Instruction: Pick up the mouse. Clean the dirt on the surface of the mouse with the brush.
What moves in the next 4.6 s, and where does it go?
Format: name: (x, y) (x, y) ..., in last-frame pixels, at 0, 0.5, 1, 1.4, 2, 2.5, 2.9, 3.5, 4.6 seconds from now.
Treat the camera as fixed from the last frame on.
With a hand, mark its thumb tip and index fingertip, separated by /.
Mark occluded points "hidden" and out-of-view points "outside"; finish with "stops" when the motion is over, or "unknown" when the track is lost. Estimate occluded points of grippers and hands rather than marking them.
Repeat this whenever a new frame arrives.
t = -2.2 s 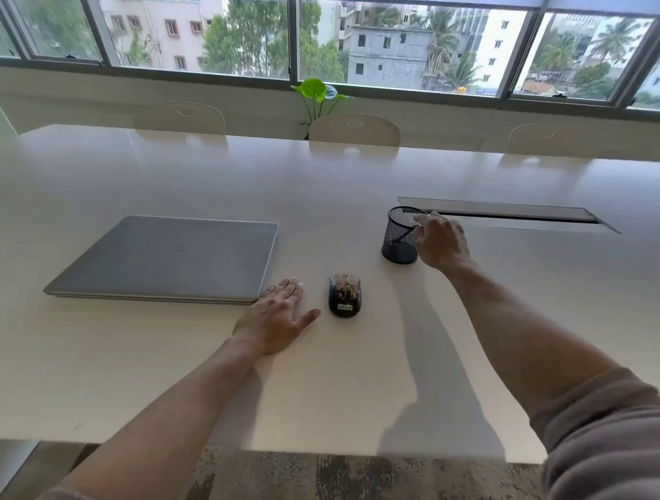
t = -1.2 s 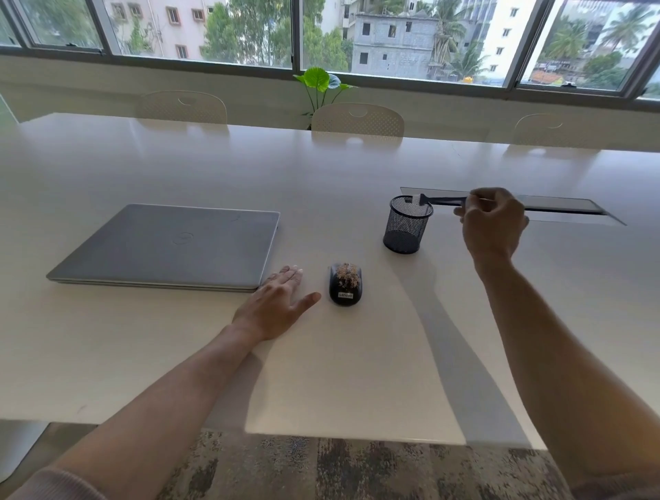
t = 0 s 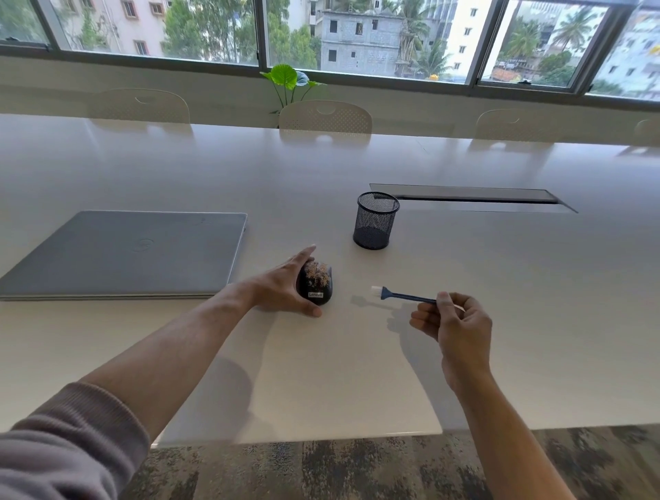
small blue brush with white bristles: (411, 298) (412, 294) (411, 304) (421, 327) (384, 402) (363, 451) (400, 465) (390, 470) (417, 486)
black Lenovo computer mouse: (315, 281) (317, 284) (326, 315) (339, 364) (301, 476) outside outside outside outside
left hand: (320, 316)/(315, 248) (322, 317)/(314, 256) (335, 355)/(322, 280) (348, 417)/(335, 319) outside/(300, 401) outside/(294, 450) outside/(317, 470) outside/(321, 474) outside/(320, 479)
right hand: (444, 294)/(437, 296) (437, 295)/(431, 298) (426, 306)/(431, 308) (443, 323)/(438, 330) (414, 384)/(401, 396) (390, 426)/(381, 440) (424, 436)/(416, 449) (413, 447)/(407, 459) (442, 461)/(435, 475)

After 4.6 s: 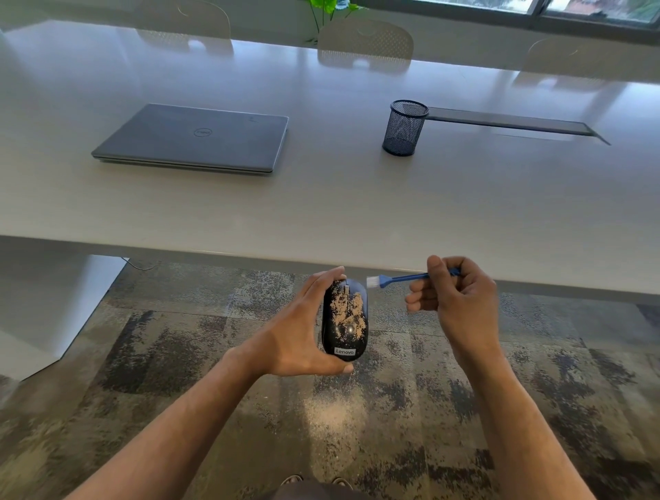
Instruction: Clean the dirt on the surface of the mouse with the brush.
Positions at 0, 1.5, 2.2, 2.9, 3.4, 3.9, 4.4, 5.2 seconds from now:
small blue brush with white bristles: (412, 276) (405, 290) (399, 290) (401, 294) (417, 294) (410, 277) (399, 265) (404, 285)
black Lenovo computer mouse: (345, 320) (341, 316) (339, 309) (346, 306) (347, 309) (350, 312) (350, 313) (345, 311)
left hand: (353, 371)/(345, 270) (351, 364)/(341, 268) (349, 358)/(339, 266) (353, 355)/(347, 262) (355, 357)/(348, 265) (360, 359)/(352, 265) (357, 361)/(351, 265) (353, 359)/(344, 266)
right hand: (433, 260)/(426, 270) (426, 273)/(419, 281) (420, 274)/(413, 283) (426, 277)/(418, 285) (438, 280)/(430, 287) (426, 264)/(423, 270) (416, 252)/(414, 257) (421, 272)/(418, 278)

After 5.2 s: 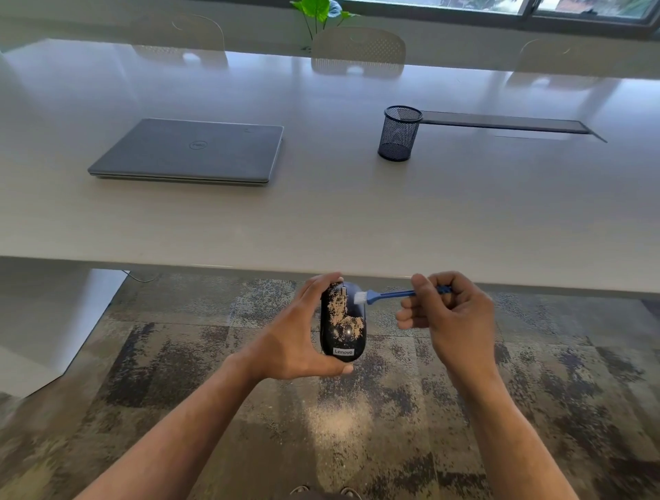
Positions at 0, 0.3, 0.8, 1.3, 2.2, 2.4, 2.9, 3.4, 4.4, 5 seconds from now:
small blue brush with white bristles: (402, 294) (408, 299) (392, 308) (403, 311) (399, 319) (400, 326) (408, 332) (384, 347) (406, 291) (398, 276)
left hand: (353, 372)/(341, 276) (351, 368)/(339, 272) (348, 364)/(337, 269) (351, 361)/(336, 267) (347, 359)/(333, 266) (347, 359)/(333, 268) (346, 359)/(333, 269) (348, 361)/(333, 270) (349, 372)/(338, 276) (346, 371)/(336, 277)
right hand: (419, 280)/(417, 287) (423, 285)/(419, 290) (411, 296)/(408, 302) (424, 299)/(421, 303) (419, 314)/(416, 317) (422, 322)/(417, 322) (419, 332)/(422, 329) (397, 348)/(402, 340) (420, 291)/(422, 288) (408, 270)/(407, 271)

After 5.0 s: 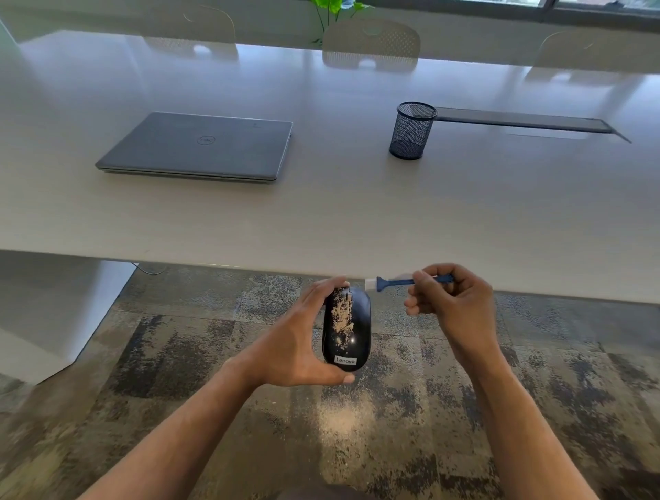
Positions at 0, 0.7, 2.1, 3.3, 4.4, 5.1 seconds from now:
small blue brush with white bristles: (407, 281) (388, 318) (387, 279) (372, 324) (364, 255) (366, 261)
black Lenovo computer mouse: (346, 328) (305, 299) (306, 310) (304, 294) (313, 314) (308, 307)
left hand: (351, 379)/(343, 281) (313, 349)/(306, 258) (309, 362)/(306, 264) (309, 346)/(303, 254) (313, 366)/(315, 267) (311, 361)/(309, 260)
right hand: (418, 276)/(418, 277) (406, 317)/(399, 313) (397, 286)/(393, 278) (389, 328)/(383, 319) (375, 246)/(376, 251) (380, 254)/(377, 259)

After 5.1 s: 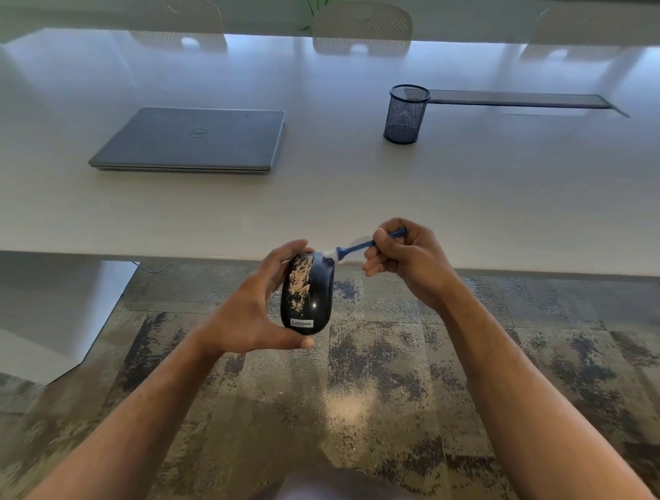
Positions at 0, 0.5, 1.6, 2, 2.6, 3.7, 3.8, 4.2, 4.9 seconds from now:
small blue brush with white bristles: (363, 245) (365, 250) (364, 255) (367, 286) (373, 280) (366, 318) (368, 316) (373, 263) (382, 308)
black Lenovo computer mouse: (307, 293) (304, 291) (312, 293) (307, 290) (309, 289) (306, 293) (309, 294) (317, 298) (324, 298)
left hand: (312, 345)/(306, 247) (309, 342)/(303, 246) (317, 344)/(310, 246) (315, 342)/(304, 247) (316, 340)/(306, 245) (316, 341)/(303, 248) (319, 342)/(306, 249) (327, 348)/(314, 253) (334, 346)/(320, 252)
right hand: (377, 238)/(374, 242) (376, 243)/(373, 247) (379, 251)/(371, 254) (382, 285)/(372, 285) (389, 284)/(379, 284) (380, 312)/(373, 313) (383, 305)/(376, 306) (377, 259)/(380, 263) (392, 299)/(389, 299)

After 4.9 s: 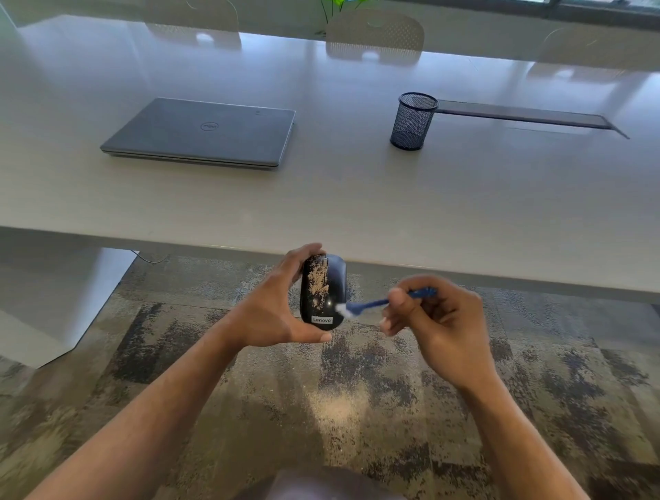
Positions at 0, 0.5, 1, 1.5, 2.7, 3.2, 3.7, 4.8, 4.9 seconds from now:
small blue brush with white bristles: (381, 302) (367, 322) (349, 302) (368, 292) (367, 304) (372, 305) (377, 281) (357, 289) (354, 292)
right hand: (391, 294)/(388, 294) (379, 311)/(375, 309) (358, 293)/(354, 292) (377, 284)/(373, 284) (372, 296)/(366, 298) (382, 293)/(378, 296) (383, 275)/(376, 274) (370, 284)/(364, 285) (362, 290)/(358, 292)

